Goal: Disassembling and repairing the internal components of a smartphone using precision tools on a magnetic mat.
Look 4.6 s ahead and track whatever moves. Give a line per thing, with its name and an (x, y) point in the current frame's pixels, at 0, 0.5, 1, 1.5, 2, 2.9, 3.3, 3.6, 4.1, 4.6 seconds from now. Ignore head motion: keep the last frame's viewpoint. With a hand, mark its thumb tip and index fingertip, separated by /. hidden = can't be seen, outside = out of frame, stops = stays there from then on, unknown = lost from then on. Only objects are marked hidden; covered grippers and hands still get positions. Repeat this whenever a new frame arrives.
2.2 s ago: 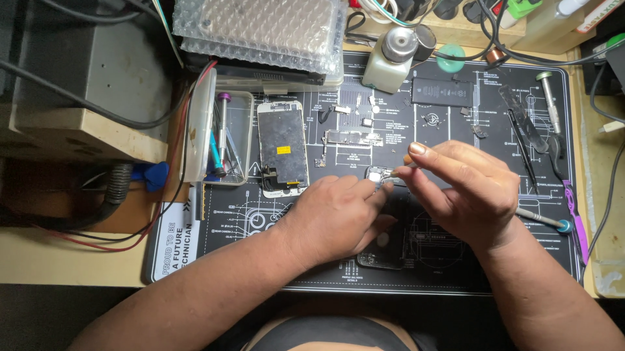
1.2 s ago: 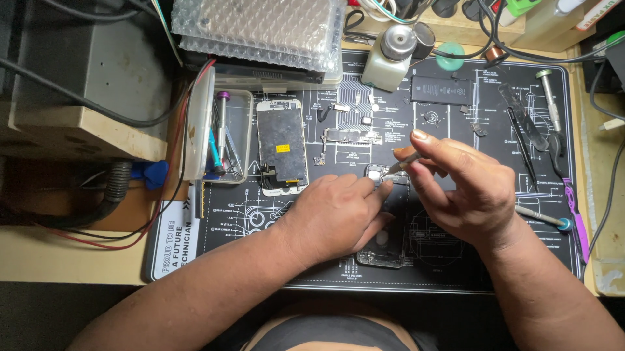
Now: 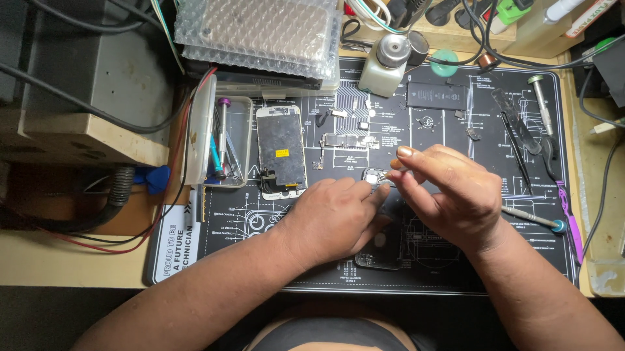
silver precision screwdriver with black cap: (395, 171) (395, 169) (398, 170) (504, 119) (426, 153) (511, 111) (496, 117) (485, 116) (504, 111) (505, 110)
left hand: (384, 225)/(386, 187) (385, 223)/(385, 188) (385, 225)/(385, 189) (363, 182)/(355, 181) (356, 197)/(361, 187) (346, 204)/(369, 187) (337, 203)/(365, 190) (341, 200)/(368, 186) (345, 201)/(372, 180) (347, 200)/(370, 184)
right hand: (394, 170)/(403, 154) (399, 169)/(402, 150) (404, 169)/(408, 151) (493, 125)/(507, 92) (431, 166)/(418, 138) (486, 123)/(506, 105) (470, 126)/(467, 117) (459, 127)/(461, 118) (479, 116)/(483, 109) (479, 117)/(485, 111)

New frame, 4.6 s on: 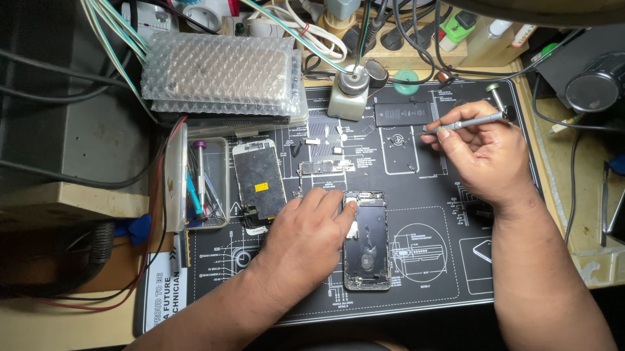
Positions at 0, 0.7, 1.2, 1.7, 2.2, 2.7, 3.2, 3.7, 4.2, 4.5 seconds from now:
open smartphone rear housing: (366, 240) (365, 242) (364, 242) (379, 243) (378, 236) (354, 224) (356, 220) (358, 223) (362, 219) (362, 220)
silver precision screwdriver with black cap: (465, 123) (465, 123) (433, 146) (429, 147) (439, 141) (489, 127) (533, 121) (470, 135) (455, 138) (450, 140)
left hand: (329, 225)/(350, 206) (327, 232)/(345, 215) (332, 231)/(342, 219) (403, 300)/(389, 211) (359, 283)/(404, 226) (346, 263)/(382, 206) (355, 248)/(371, 190) (345, 210)/(320, 219) (370, 243)/(361, 218) (371, 242)/(368, 215)
right hand: (443, 132)/(447, 126) (442, 131)/(445, 128) (411, 158)/(410, 153) (409, 159)/(409, 157) (419, 151)/(421, 146) (460, 129)/(466, 125) (505, 120)/(507, 120) (452, 142)/(453, 138) (436, 150)/(437, 148) (431, 153)/(431, 148)

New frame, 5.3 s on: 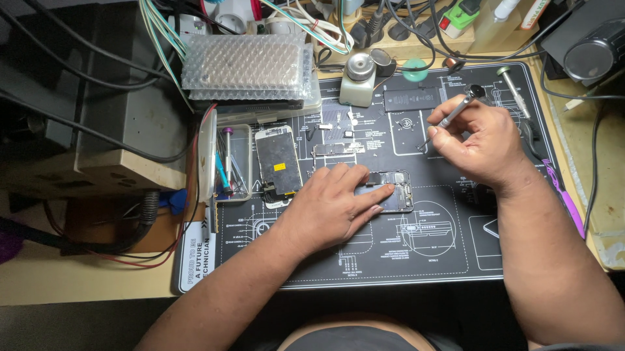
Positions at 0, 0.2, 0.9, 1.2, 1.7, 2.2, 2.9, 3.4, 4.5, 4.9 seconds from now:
silver precision screwdriver with black cap: (450, 117) (449, 117) (455, 115) (458, 117) (434, 144) (433, 142) (431, 141) (430, 141) (433, 139) (445, 130)
left hand: (380, 208)/(391, 188) (381, 207)/(395, 190) (328, 158)/(339, 151) (316, 159)/(313, 160) (318, 182)/(317, 179) (322, 176)/(312, 186) (326, 180)/(323, 182) (329, 180)/(320, 185) stops
right hand: (433, 132)/(432, 123) (432, 133)/(431, 124) (436, 128)/(438, 120) (441, 133)/(438, 123) (427, 165)/(424, 161) (426, 164)/(420, 158) (425, 162)/(417, 155) (424, 162)/(418, 156) (427, 158)/(419, 151) (436, 154)/(430, 146)

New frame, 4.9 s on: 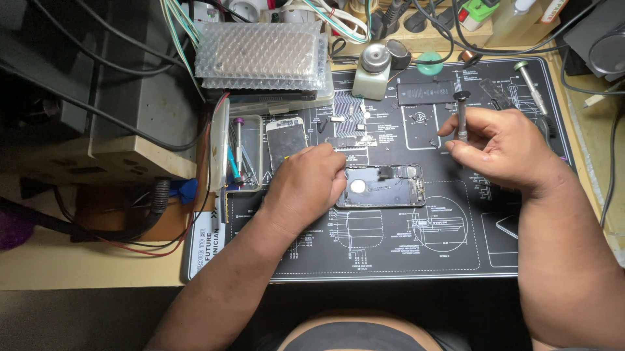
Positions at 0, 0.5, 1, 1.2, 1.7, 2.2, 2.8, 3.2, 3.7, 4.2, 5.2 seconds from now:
open smartphone rear housing: (380, 186) (379, 184) (390, 192) (394, 193) (397, 197) (399, 197) (390, 194) (387, 192) (388, 193) (391, 195) (370, 208)
silver precision screwdriver with black cap: (462, 123) (438, 155) (435, 166) (435, 167) stops
left hand: (339, 173)/(328, 178) (339, 172)/(329, 178) (363, 177)/(362, 169) (398, 213)/(394, 179) (402, 215)/(391, 180) (402, 214)/(376, 198) (408, 230)/(392, 187) (409, 228)/(390, 189) (331, 215)/(315, 183) (338, 213)/(334, 170) (351, 200)/(347, 163)
right hand: (451, 147)/(445, 139) (439, 183)/(460, 174) (449, 187)/(449, 171) (445, 187)/(460, 173) (416, 197)/(401, 187) (418, 196)/(410, 188) (424, 205)/(405, 185) (420, 209)/(403, 186) (416, 211)/(404, 190) (405, 226)/(403, 193) (377, 266)/(377, 246)

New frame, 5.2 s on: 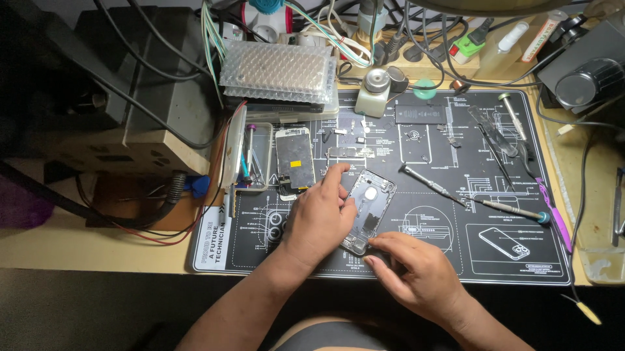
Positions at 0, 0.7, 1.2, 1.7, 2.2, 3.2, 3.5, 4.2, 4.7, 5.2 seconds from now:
narrow phone logic board: (350, 152) (350, 152) (350, 152) (350, 152) (350, 152) (350, 152) (352, 158) (356, 166) (404, 126) (432, 113)
left hand: (349, 204)/(347, 170) (348, 196)/(348, 171) (384, 234)/(370, 185) (353, 227)/(385, 176) (354, 222)/(374, 173) (338, 159)/(328, 152) (338, 165)/(328, 152) (353, 161)/(352, 134) (363, 169)/(348, 137) (368, 234)/(361, 183)
right hand: (369, 262)/(370, 245) (372, 261)/(371, 246) (443, 136)/(436, 131) (458, 120)/(449, 116) (463, 125)/(456, 120) (434, 136)/(430, 127) (438, 133)/(435, 124) (380, 171)/(386, 152) (413, 135)/(419, 143) (447, 127)/(454, 119)

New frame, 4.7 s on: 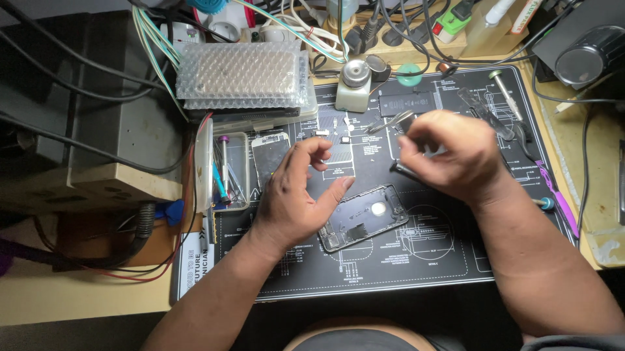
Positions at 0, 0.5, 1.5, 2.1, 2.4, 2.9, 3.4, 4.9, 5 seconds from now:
narrow phone logic board: (390, 123) (420, 105) (399, 127) (376, 191) (370, 189) (370, 192) (365, 190) (371, 196) (372, 195)
left hand: (349, 181)/(328, 146) (362, 245)/(349, 191) (387, 273)/(358, 178) (359, 245)/(338, 227) (353, 233)/(331, 216) (351, 224)/(332, 198) (352, 224)/(338, 190) (354, 217)/(345, 186) (356, 216)/(349, 181)
right hand: (400, 134)/(409, 142) (438, 121)/(444, 111) (407, 145)/(411, 129) (381, 208)/(390, 194) (371, 206)/(370, 189) (372, 204)/(374, 193) (372, 206)/(375, 196) (373, 187)/(373, 180) (370, 186)/(372, 183)

